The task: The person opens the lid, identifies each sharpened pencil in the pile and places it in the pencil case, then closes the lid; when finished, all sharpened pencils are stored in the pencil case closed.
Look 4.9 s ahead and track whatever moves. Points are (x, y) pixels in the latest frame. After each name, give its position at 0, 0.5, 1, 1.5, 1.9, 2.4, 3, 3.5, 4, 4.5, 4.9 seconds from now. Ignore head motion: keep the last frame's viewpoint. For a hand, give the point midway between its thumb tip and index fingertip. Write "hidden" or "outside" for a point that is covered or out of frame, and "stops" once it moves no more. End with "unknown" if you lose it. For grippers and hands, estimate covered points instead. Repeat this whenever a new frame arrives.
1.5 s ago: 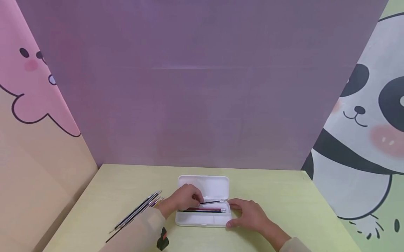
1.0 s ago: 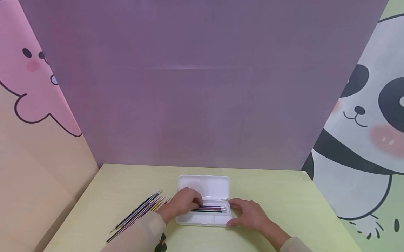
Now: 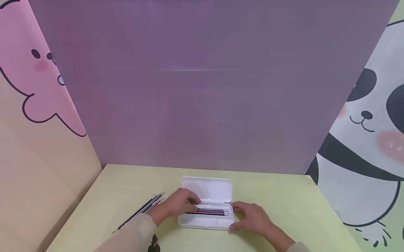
black pencil: hidden hidden (136, 212) (136, 212) (136, 212) (136, 210) (134, 207) (152, 199) (185, 196) (204, 201) (207, 205)
left hand: (206, 203) (184, 196) (158, 195) (153, 199) (152, 201) (153, 201) (151, 199) (168, 193) (199, 192) (216, 197) (220, 201)

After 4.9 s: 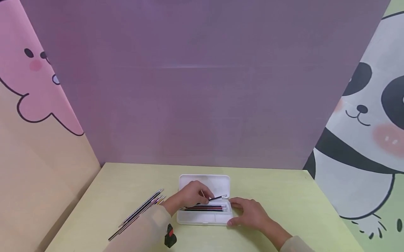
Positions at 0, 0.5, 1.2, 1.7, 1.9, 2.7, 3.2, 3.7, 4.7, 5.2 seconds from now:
grey striped pencil: (141, 208) (141, 208) (141, 208) (141, 208) (141, 208) (141, 208) (141, 208) (141, 208) (140, 206) (144, 199)
left hand: (218, 198) (216, 204) (213, 204) (210, 205) (209, 204) (180, 193) (158, 193) (154, 199) (154, 200) (159, 192)

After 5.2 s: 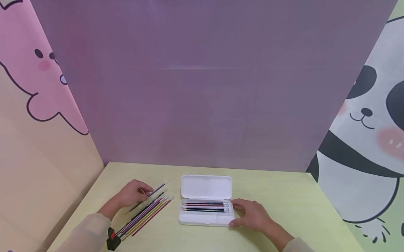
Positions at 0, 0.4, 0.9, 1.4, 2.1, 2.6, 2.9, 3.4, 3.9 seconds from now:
grey striped pencil: (147, 198) (177, 191) (206, 194) (207, 204) stops
left hand: (161, 192) (187, 188) (212, 192) (214, 203) (211, 205) (209, 206) (208, 205) (189, 192) (164, 193)

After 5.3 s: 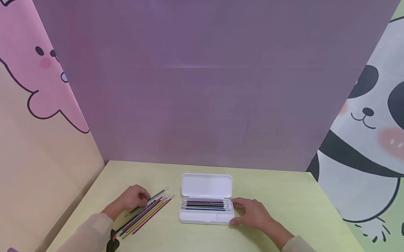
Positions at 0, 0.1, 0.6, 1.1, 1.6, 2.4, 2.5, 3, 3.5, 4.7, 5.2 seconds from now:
black pencil with white lettering: (148, 200) (148, 201) (155, 191) (191, 195) (206, 201) (207, 206) stops
left hand: (158, 199) (158, 199) (164, 188) (196, 193) (210, 200) (213, 204) (213, 204) (212, 205) (212, 204) (188, 180) (187, 185)
right hand: (237, 209) (237, 209) (237, 209) (237, 208) (237, 209) (237, 209) (237, 209) (237, 209) (237, 208) (243, 199) (239, 200)

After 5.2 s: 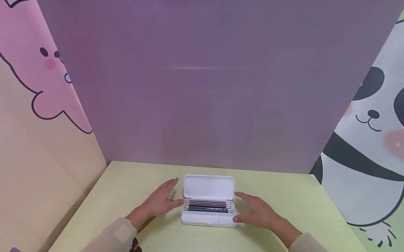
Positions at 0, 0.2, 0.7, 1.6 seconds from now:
right hand: (241, 203) (240, 207) (237, 211) (238, 210)

